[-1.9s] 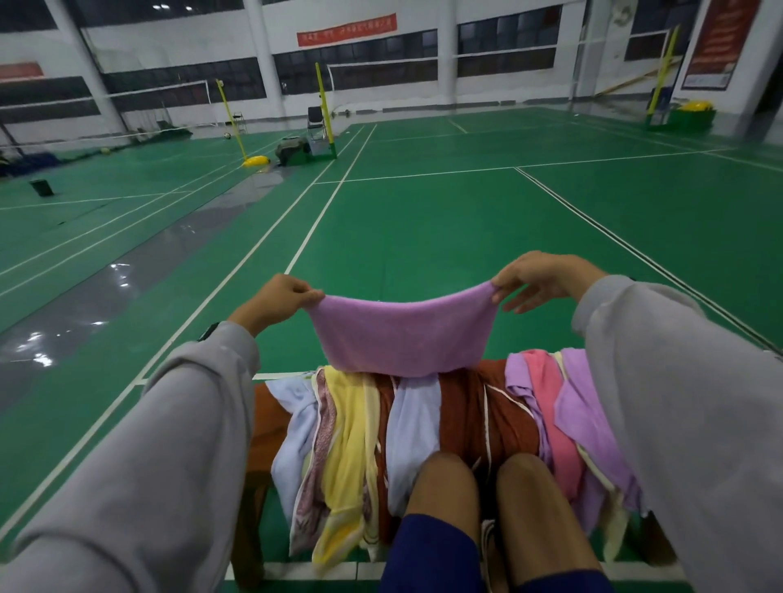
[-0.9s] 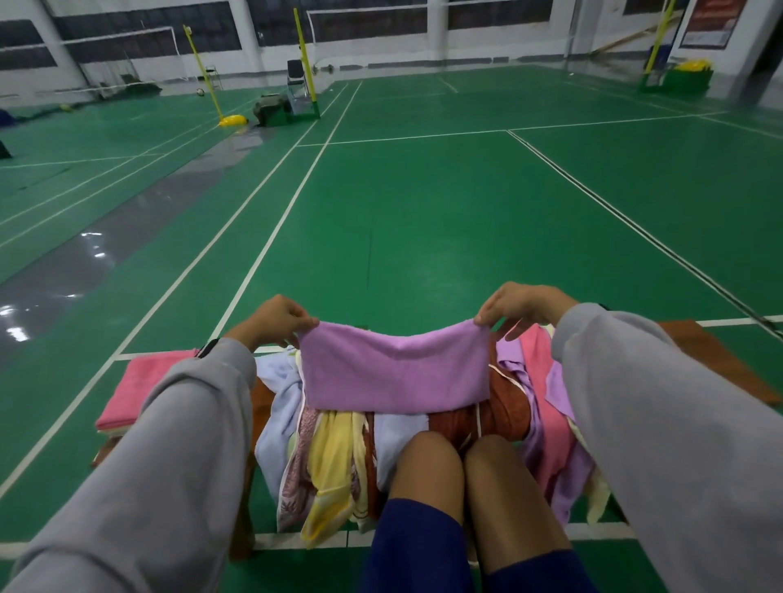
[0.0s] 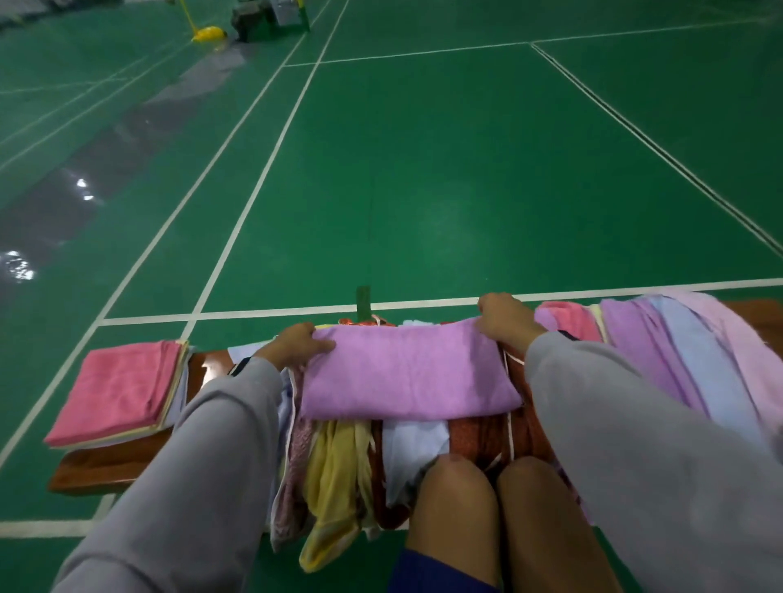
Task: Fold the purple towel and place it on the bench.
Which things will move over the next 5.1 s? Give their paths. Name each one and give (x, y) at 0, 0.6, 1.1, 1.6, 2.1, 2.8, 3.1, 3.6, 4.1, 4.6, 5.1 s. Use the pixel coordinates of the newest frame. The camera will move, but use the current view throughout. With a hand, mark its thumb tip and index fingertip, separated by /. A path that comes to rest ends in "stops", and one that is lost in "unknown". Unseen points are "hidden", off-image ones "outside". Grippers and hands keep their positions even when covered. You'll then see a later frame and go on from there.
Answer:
purple towel: (407, 372) (420, 367) (433, 369) (469, 369) (503, 383) (481, 377) (480, 384) (383, 383) (126, 457) outside (51, 390)
left hand: (332, 344)/(316, 347) (351, 355)/(338, 367) (354, 353)/(348, 363) (391, 325)/(380, 333) (464, 324)/(456, 327) (435, 374)/(421, 378) (454, 356)/(442, 359) (367, 358)/(380, 351) (134, 404)/(141, 406) (18, 382)/(25, 373) (33, 426)/(33, 406)
right hand: (486, 323)/(485, 320) (347, 368)/(345, 366) (305, 383)/(346, 341) (373, 369)/(368, 369) (474, 379)/(473, 373) (478, 356)/(496, 358) (469, 374)/(470, 376) (405, 356)/(394, 361) (230, 370)/(223, 375) (95, 365)/(109, 342) (116, 413)/(132, 397)

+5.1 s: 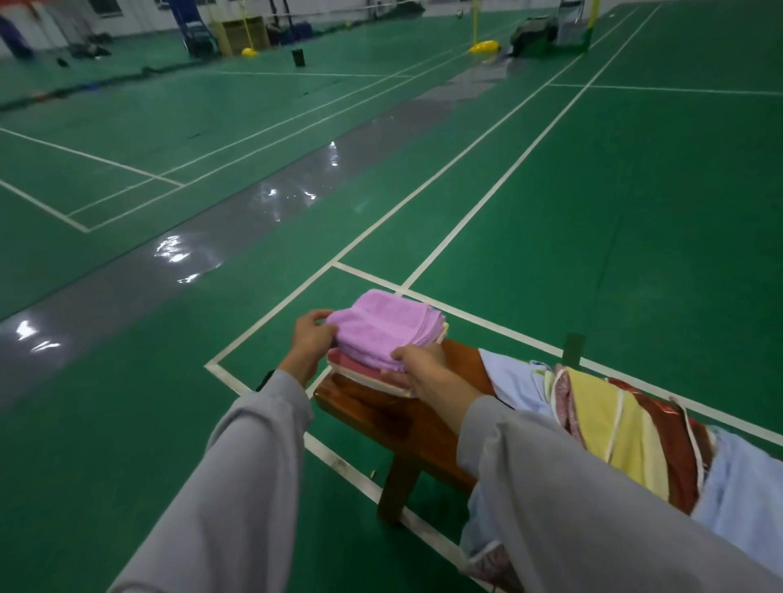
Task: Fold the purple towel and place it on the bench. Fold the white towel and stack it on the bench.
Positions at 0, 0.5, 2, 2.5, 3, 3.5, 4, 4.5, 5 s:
purple towel: (385, 326) (388, 338) (551, 503) stops
white towel with thin stripes: (514, 385) (514, 385) (752, 359) outside outside outside outside outside outside
left hand: (331, 339)/(336, 323) (398, 339)/(401, 334) outside outside outside outside outside outside outside
right hand: (394, 364)/(405, 355) (399, 366)/(431, 340) outside outside outside outside outside outside outside

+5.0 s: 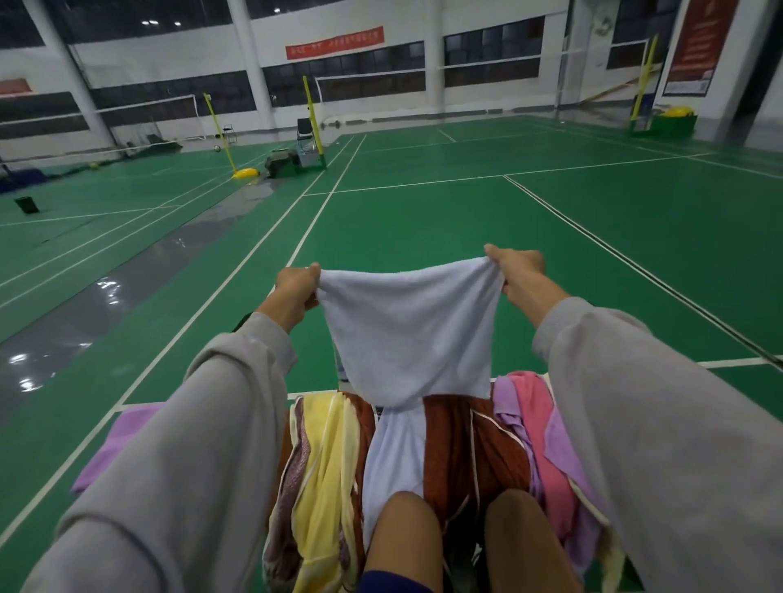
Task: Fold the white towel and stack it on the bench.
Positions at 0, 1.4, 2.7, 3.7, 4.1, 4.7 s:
white towel with thin stripes: (411, 330) (414, 319) (410, 334) (401, 320) (413, 454) (404, 420)
left hand: (319, 269)/(318, 279) (327, 258)/(324, 270) (311, 287)/(312, 284) (308, 307)/(307, 307) (310, 467)/(307, 461) (311, 385)/(304, 395)
right hand: (484, 250)/(497, 260) (520, 264)/(511, 259) (523, 256)/(515, 260) (498, 293)/(494, 288) (542, 464)/(533, 459) (503, 388)/(499, 388)

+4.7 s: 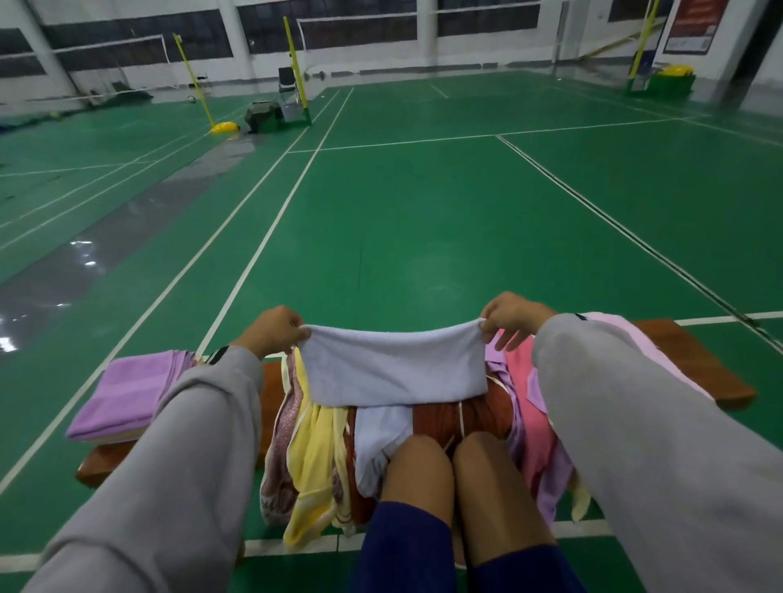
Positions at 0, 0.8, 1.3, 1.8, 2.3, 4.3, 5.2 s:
white towel with thin stripes: (394, 364) (398, 367) (388, 369) (404, 360) (408, 348) (444, 307) (281, 352)
left hand: (302, 332)/(296, 342) (321, 334)/(316, 344) (346, 357)/(322, 367) (350, 382)/(333, 385) (384, 349)/(388, 346) (431, 287)/(432, 296) (243, 363)/(245, 365)
right hand: (490, 333)/(486, 334) (462, 330)/(464, 332) (418, 343)/(413, 339) (350, 356)/(354, 351) (356, 314)/(361, 330) (452, 321)/(445, 335) (314, 341)/(314, 343)

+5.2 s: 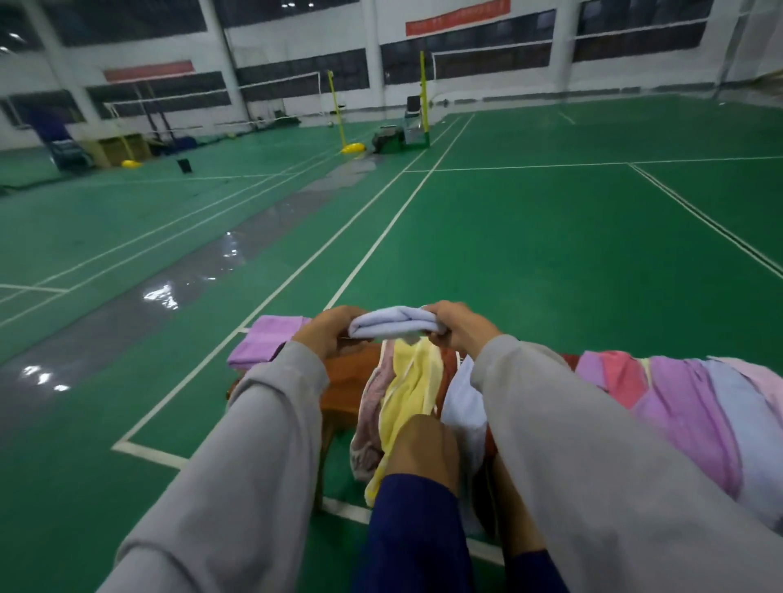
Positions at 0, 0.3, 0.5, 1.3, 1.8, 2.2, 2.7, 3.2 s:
purple towel: (267, 341) (267, 341) (267, 341) (267, 341) (267, 341) (293, 373) (310, 368) (321, 359)
white towel with thin stripes: (395, 323) (341, 335) (304, 342) (270, 337) (272, 339) (277, 341) (288, 341) (317, 327)
stack of folded pink, yellow and blue towels: (301, 362) (301, 362) (301, 362) (301, 362) (301, 362) (298, 380) (314, 377) (325, 371)
left hand: (365, 325)/(367, 326) (317, 331)/(318, 333) (280, 337)/(279, 339) (230, 353)/(234, 349) (233, 362)/(236, 362) (266, 332)/(257, 350) (285, 333)/(275, 350) unknown
right hand: (422, 320)/(422, 322) (375, 333)/(369, 337) (336, 333)/(328, 336) (282, 352)/(290, 347) (281, 352)/(292, 348) (274, 333)/(295, 351) (290, 335)/(301, 344) (323, 314)/(327, 324)

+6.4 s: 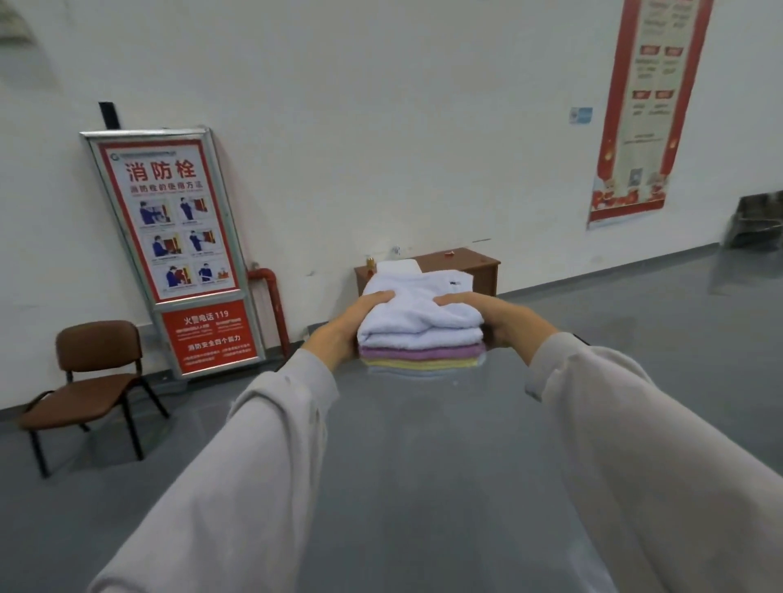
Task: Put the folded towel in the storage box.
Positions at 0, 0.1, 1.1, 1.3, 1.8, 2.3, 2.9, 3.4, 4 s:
purple towel: hidden (411, 333) (371, 253) (366, 248) (358, 238) (343, 228) (323, 228) hidden hidden
white towel with thin stripes: hidden (409, 293) (370, 236) (365, 232) (357, 226) (341, 218) (322, 219) (320, 246) (321, 287)
stack of folded pink, yellow and blue towels: hidden (412, 344) (372, 258) (367, 252) (359, 242) (344, 231) (324, 230) hidden hidden

